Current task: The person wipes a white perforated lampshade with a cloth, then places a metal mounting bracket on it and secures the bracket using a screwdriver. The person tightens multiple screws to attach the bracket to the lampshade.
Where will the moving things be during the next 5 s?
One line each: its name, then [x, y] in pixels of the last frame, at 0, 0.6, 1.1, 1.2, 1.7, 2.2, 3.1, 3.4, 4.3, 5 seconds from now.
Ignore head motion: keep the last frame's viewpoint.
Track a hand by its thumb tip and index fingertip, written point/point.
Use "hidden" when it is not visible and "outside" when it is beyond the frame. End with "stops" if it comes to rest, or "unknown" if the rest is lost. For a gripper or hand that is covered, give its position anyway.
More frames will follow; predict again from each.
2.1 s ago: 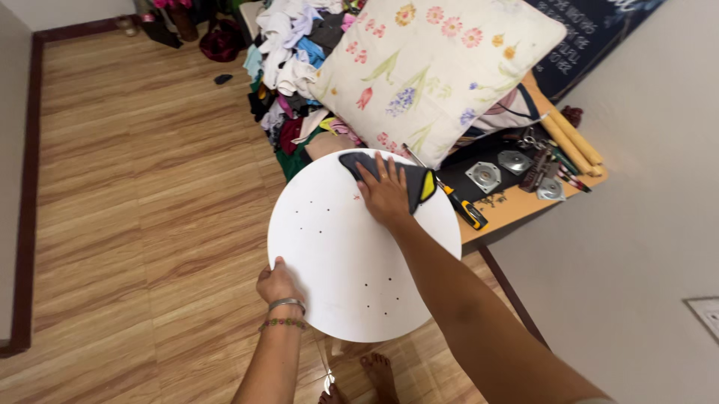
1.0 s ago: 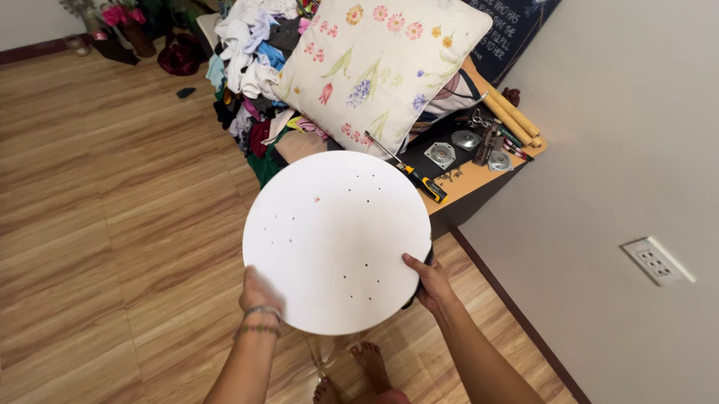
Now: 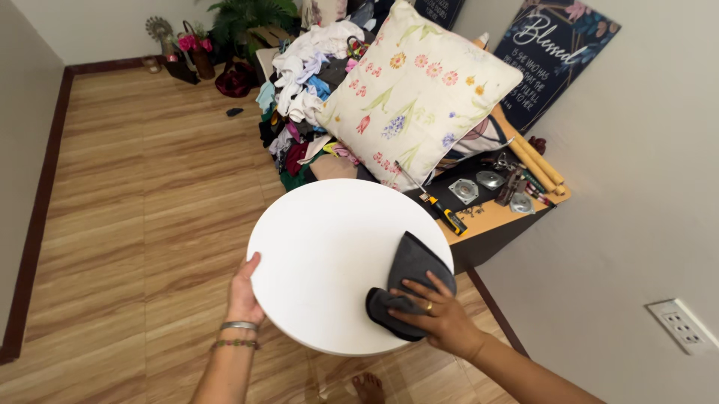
round white board with holes: [351, 266] [344, 263] [342, 259] [345, 259] [346, 262] [361, 200] [363, 254] [364, 247] [357, 238] [357, 241]
gray and yellow cloth: [409, 286] [289, 239] [405, 237] [397, 262] [422, 262] [492, 244] [417, 279] [405, 281] [288, 227] [374, 186]
left hand: [259, 254]/[269, 250] [258, 270]/[275, 264] [269, 274]/[275, 270] [270, 274]/[277, 270] [269, 273]/[276, 269] [259, 245]/[270, 243] [290, 263]/[303, 260] [291, 264]/[297, 258] [285, 267]/[294, 266] [281, 267]/[290, 269]
right hand: [420, 328]/[389, 312] [287, 275]/[269, 260] [378, 241]/[387, 224] [365, 271]/[374, 251] [409, 277]/[423, 259] [456, 240]/[463, 221] [438, 301]/[406, 296] [420, 316]/[388, 298] [294, 241]/[279, 235] [364, 205]/[363, 189]

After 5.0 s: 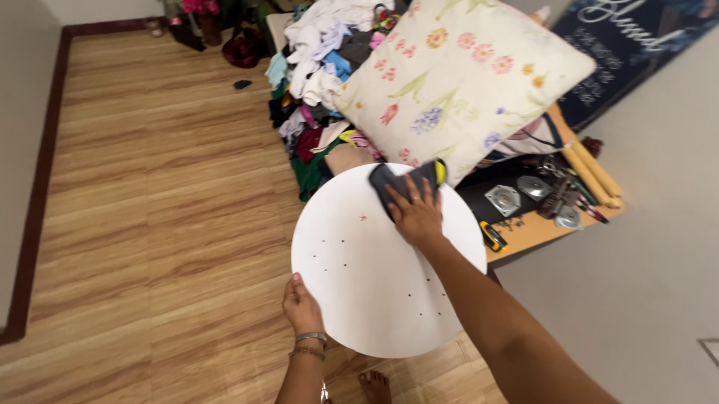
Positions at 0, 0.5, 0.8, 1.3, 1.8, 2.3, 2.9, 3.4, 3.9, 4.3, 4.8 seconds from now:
gray and yellow cloth: [404, 184] [422, 278] [341, 265] [418, 266] [406, 294] [427, 251] [462, 288] [529, 275] [525, 247] [536, 207] [568, 161]
metal mounting bracket: [503, 199] [503, 199] [503, 199] [503, 199] [503, 199] [503, 199] [503, 199] [503, 199] [514, 199] [530, 204] [568, 173]
left hand: [296, 273]/[305, 273] [294, 273]/[303, 273] [295, 273]/[304, 273] [293, 273]/[301, 273] [293, 271]/[300, 274] [300, 272]/[285, 267] [371, 270]/[358, 237] [448, 228]/[444, 203] [488, 221]/[480, 187] [506, 225]/[497, 198] [541, 196]/[530, 161]
right hand: [391, 206]/[390, 187] [393, 302]/[408, 278] [334, 308]/[327, 282] [391, 289]/[400, 263] [403, 343]/[391, 315] [430, 281]/[419, 261] [482, 299]/[469, 283] [558, 260]/[558, 254] [556, 228]/[555, 220] [579, 187]/[576, 180] [625, 161]/[622, 148]

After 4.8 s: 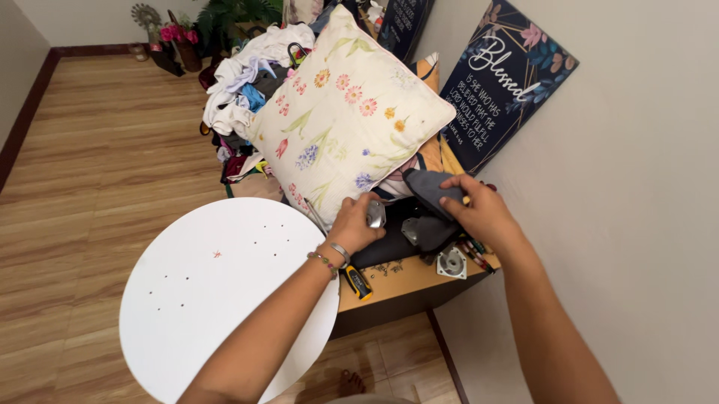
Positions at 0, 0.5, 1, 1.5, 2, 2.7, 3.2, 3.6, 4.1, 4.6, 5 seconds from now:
gray and yellow cloth: [434, 200] [504, 177] [471, 213] [494, 217] stops
metal mounting bracket: [374, 213] [392, 215] [389, 221] [279, 225] [213, 233] [205, 246] [226, 241] [233, 235] [236, 234] [245, 233] [236, 234]
left hand: [383, 234]/[378, 198] [399, 231]/[383, 200] [392, 237]/[379, 204] [302, 241]/[280, 211] [256, 251]/[228, 218] [260, 270]/[226, 226] [247, 274]/[229, 248] [249, 272]/[232, 244] [258, 258]/[246, 230] [261, 255]/[254, 234] [260, 255]/[248, 235]
right hand: [444, 202]/[446, 189] [520, 189]/[528, 171] [482, 220]/[483, 214] [373, 270]/[373, 264] [384, 256]/[387, 255] [295, 247]/[294, 249] [255, 260]/[264, 243] [265, 252]/[267, 233] [276, 252]/[287, 231] [278, 232]/[288, 231] [275, 227]/[283, 230]

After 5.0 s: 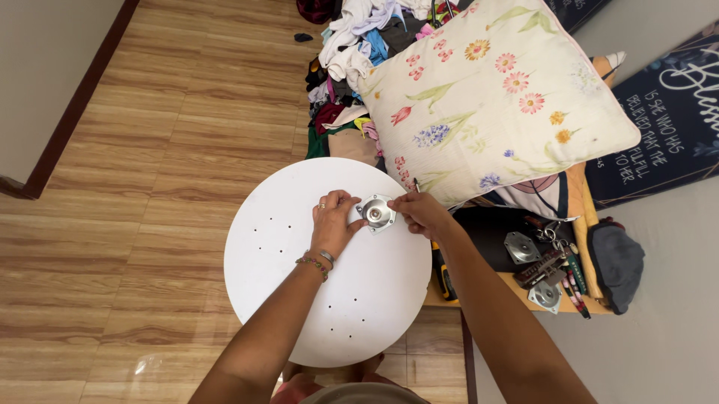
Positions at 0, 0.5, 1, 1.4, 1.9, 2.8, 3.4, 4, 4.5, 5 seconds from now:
left hand: [366, 226]/[360, 202] [366, 230]/[357, 200] [364, 224]/[357, 203] [363, 224]/[357, 202] [381, 229]/[366, 199] stops
right hand: [389, 203]/[394, 208] [390, 195]/[396, 198] [383, 198]/[391, 200] [396, 197]/[401, 192] [412, 205]/[409, 205] [385, 193]/[386, 195] [385, 199]/[386, 198] [386, 196]/[390, 199] [386, 194]/[390, 197] [430, 272]/[449, 259]

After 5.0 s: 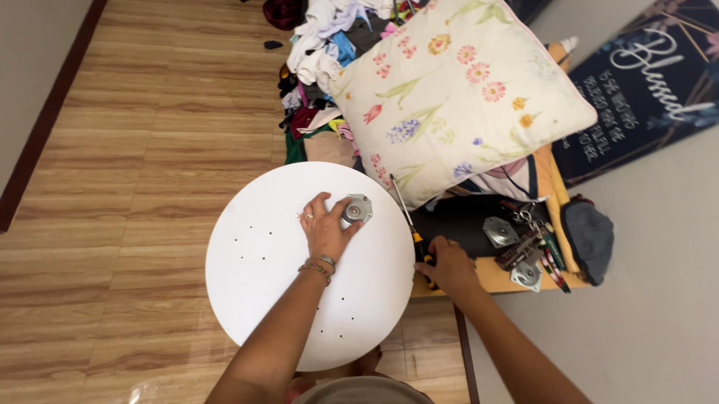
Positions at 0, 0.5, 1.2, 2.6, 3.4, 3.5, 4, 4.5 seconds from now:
yellow and black screwdriver: [419, 245] [434, 247] [497, 192] [394, 156] [377, 153] [375, 152] [351, 161] [359, 163]
left hand: [361, 228]/[350, 204] [359, 226]/[348, 203] [360, 226]/[346, 199] [361, 209]/[360, 203] [361, 210]/[359, 203] [361, 210]/[360, 203] [361, 210]/[359, 204] [361, 222]/[348, 198]
right hand: [417, 266]/[434, 251] [423, 257]/[437, 244] [504, 193]/[518, 184] [418, 157]/[437, 116] [412, 157]/[429, 116] [409, 160]/[424, 119] [393, 185]/[386, 147] [408, 173]/[398, 140]

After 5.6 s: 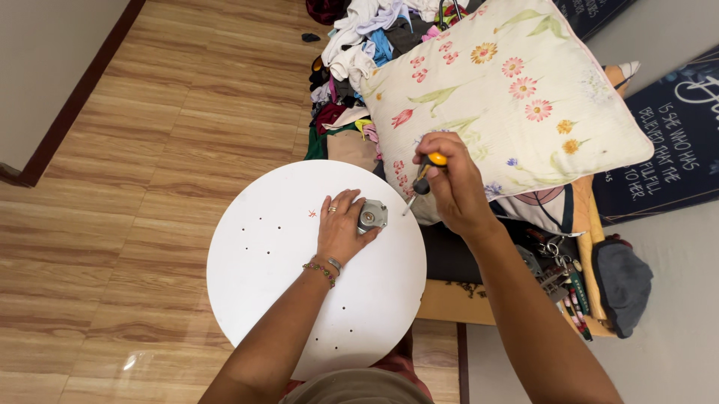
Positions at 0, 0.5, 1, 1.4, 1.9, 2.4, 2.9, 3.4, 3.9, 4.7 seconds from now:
yellow and black screwdriver: [424, 180] [444, 180] [440, 178] [429, 180] [409, 182] [416, 176] stops
left hand: [376, 233]/[362, 202] [384, 220]/[379, 202] [384, 215]/[383, 209] [383, 217]/[381, 208] [375, 233]/[363, 206] [374, 232]/[361, 197] stops
right hand: [430, 164]/[424, 149] [466, 164]/[469, 148] [462, 166]/[468, 150] [446, 175]/[448, 162] [418, 182]/[417, 161] [420, 174]/[429, 150] [426, 172]/[430, 148] [429, 165]/[434, 140] [422, 164]/[430, 139] [423, 162]/[431, 136]

